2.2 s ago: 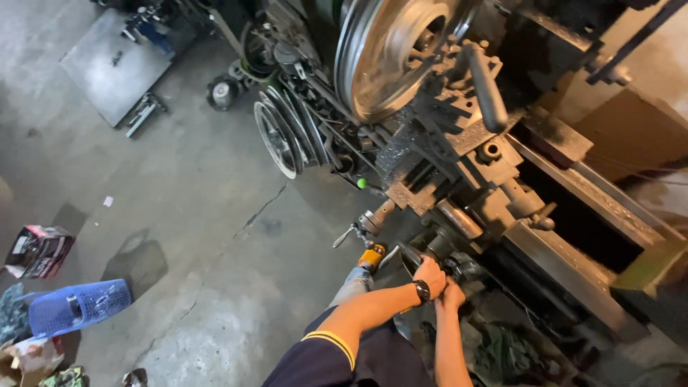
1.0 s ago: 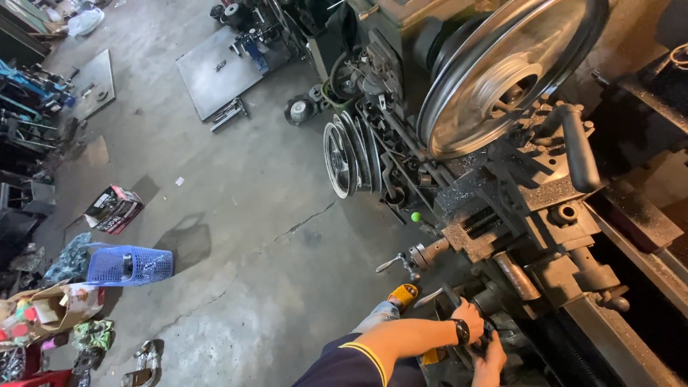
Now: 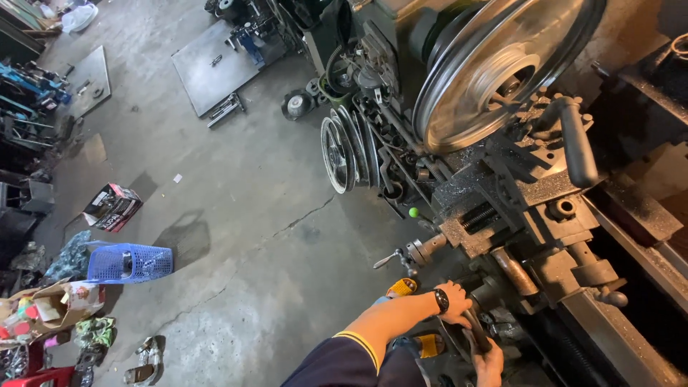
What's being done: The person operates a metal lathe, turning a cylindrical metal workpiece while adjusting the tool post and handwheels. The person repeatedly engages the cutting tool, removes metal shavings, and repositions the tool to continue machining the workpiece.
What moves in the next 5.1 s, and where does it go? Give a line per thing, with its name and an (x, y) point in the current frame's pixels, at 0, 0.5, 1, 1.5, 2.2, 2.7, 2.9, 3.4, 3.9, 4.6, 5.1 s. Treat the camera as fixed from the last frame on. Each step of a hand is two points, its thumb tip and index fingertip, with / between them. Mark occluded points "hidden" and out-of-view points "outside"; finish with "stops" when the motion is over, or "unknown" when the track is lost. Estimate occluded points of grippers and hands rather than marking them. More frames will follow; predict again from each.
large metal carriage handwheel: (467, 325) (461, 313) (468, 322) (466, 325) (460, 323) (462, 326) (461, 326) (452, 318) (452, 317) (462, 311) (463, 313)
left hand: (472, 328)/(466, 304) (480, 336)/(475, 311) (464, 322)/(457, 307) (468, 332)/(464, 311) (480, 341)/(478, 331) (463, 328)/(454, 307) (466, 333)/(458, 309) (471, 340)/(466, 324) (415, 277)/(409, 236) (413, 277)/(401, 253) (430, 282)/(432, 252)
right hand: (472, 342)/(475, 343) (487, 322)/(481, 329) (483, 339)/(482, 334) (485, 336)/(485, 344) (481, 334)/(481, 341) (480, 330)/(479, 337) (481, 333)/(481, 342) (479, 332)/(479, 338) (476, 333)/(477, 338) (475, 335)/(478, 332) (468, 328)/(473, 337)

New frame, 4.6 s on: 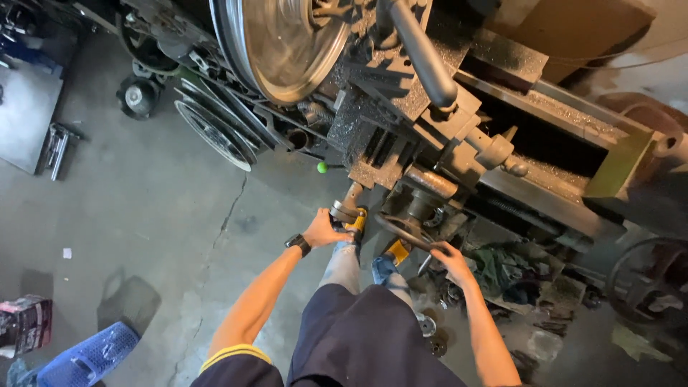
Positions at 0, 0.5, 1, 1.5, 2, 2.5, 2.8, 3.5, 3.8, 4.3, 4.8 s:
left hand: (353, 237)/(332, 217) (370, 236)/(356, 210) (424, 228)/(398, 237) (415, 229)/(393, 232) (404, 228)/(392, 230) (403, 225)/(392, 226) (396, 221)/(385, 221) (416, 231)/(398, 235) (404, 228)/(392, 230) (403, 227)/(389, 228) (399, 226)/(390, 228)
right hand: (430, 249)/(431, 242) (421, 246)/(429, 247) (415, 242)/(427, 252) (410, 240)/(422, 250) (401, 234)/(419, 243) (431, 252)/(435, 248) (428, 250)/(434, 251) (414, 244)/(423, 249) (410, 241)/(421, 249) (406, 242)/(419, 244) (427, 247)/(433, 254)

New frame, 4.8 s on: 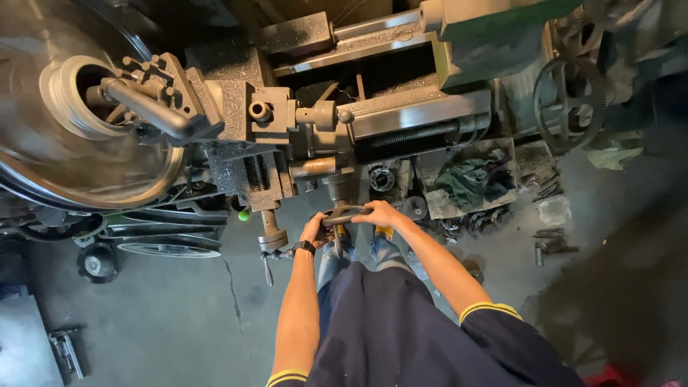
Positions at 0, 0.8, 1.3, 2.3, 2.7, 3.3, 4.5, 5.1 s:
left hand: (331, 216)/(329, 222) (340, 210)/(309, 224) (331, 211)/(315, 220) (319, 215)/(305, 228) (341, 207)/(343, 218) (337, 210)/(335, 216) stops
right hand: (349, 218)/(364, 219) (338, 223)/(356, 223) (326, 227)/(348, 218) (344, 221)/(360, 219) (342, 218)/(358, 216) (322, 229)/(346, 218) (335, 224)/(353, 209) (327, 225)/(351, 220)

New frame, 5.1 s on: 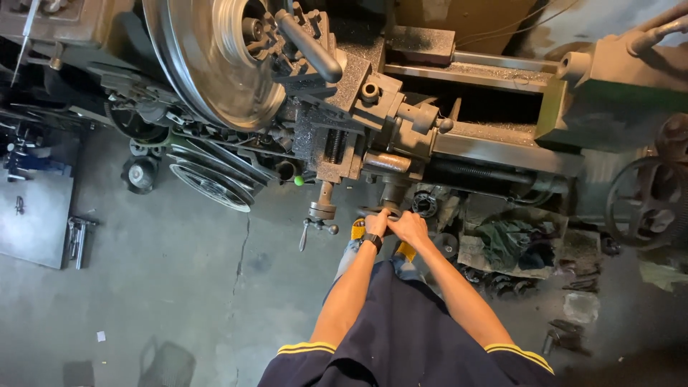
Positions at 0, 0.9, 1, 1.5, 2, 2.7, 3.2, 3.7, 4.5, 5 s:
left hand: (392, 212)/(384, 219) (379, 208)/(374, 212) (378, 209)/(374, 212) (390, 212)/(380, 222) (390, 213)/(381, 220) (378, 211)/(371, 216) (373, 205)/(365, 213) (396, 209)/(380, 224) (383, 211)/(380, 220) (380, 210)/(373, 214)
right hand: (380, 219)/(400, 225) (401, 224)/(413, 229) (400, 223)/(413, 230) (395, 222)/(410, 231) (376, 221)/(397, 226) (398, 223)/(419, 216) (393, 224)/(406, 225) (388, 224)/(405, 231) (373, 221)/(395, 224) (399, 225)/(407, 223)

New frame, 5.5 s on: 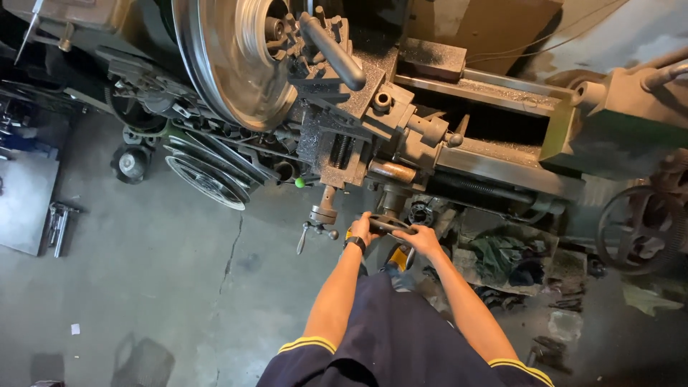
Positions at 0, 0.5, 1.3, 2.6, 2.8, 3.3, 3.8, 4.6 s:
left hand: (371, 212)/(362, 221) (397, 218)/(379, 229) (383, 219)/(374, 226) (376, 215)/(353, 216) (389, 220)/(360, 217) (380, 214)/(353, 215) (374, 213)/(357, 217) (369, 212)/(362, 219)
right hand: (395, 232)/(409, 239) (384, 232)/(397, 236) (373, 228)/(391, 229) (391, 228)/(404, 231) (385, 227)/(399, 237) (376, 227)/(394, 230) (367, 225)/(390, 234) (360, 219)/(383, 229)

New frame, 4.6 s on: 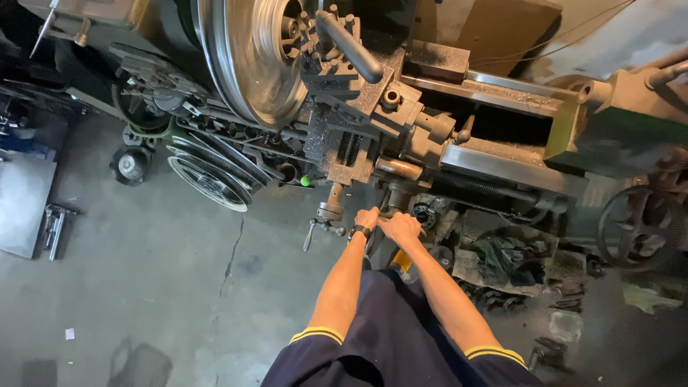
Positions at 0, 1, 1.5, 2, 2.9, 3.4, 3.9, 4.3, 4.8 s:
left hand: (379, 212)/(371, 219) (399, 232)/(382, 219) (414, 240)/(394, 217) (417, 240)/(405, 226) (411, 239)/(397, 227) (416, 231)/(409, 231) (397, 231)/(380, 221) (405, 236)/(387, 227) (412, 240)/(396, 227)
right hand: (372, 218)/(393, 228) (418, 227)/(420, 229) (420, 222)/(429, 229) (417, 230)/(422, 228) (421, 225)/(428, 232) (418, 223)/(426, 227) (419, 225)/(421, 226) (420, 226)/(422, 231) (415, 220)/(421, 228)

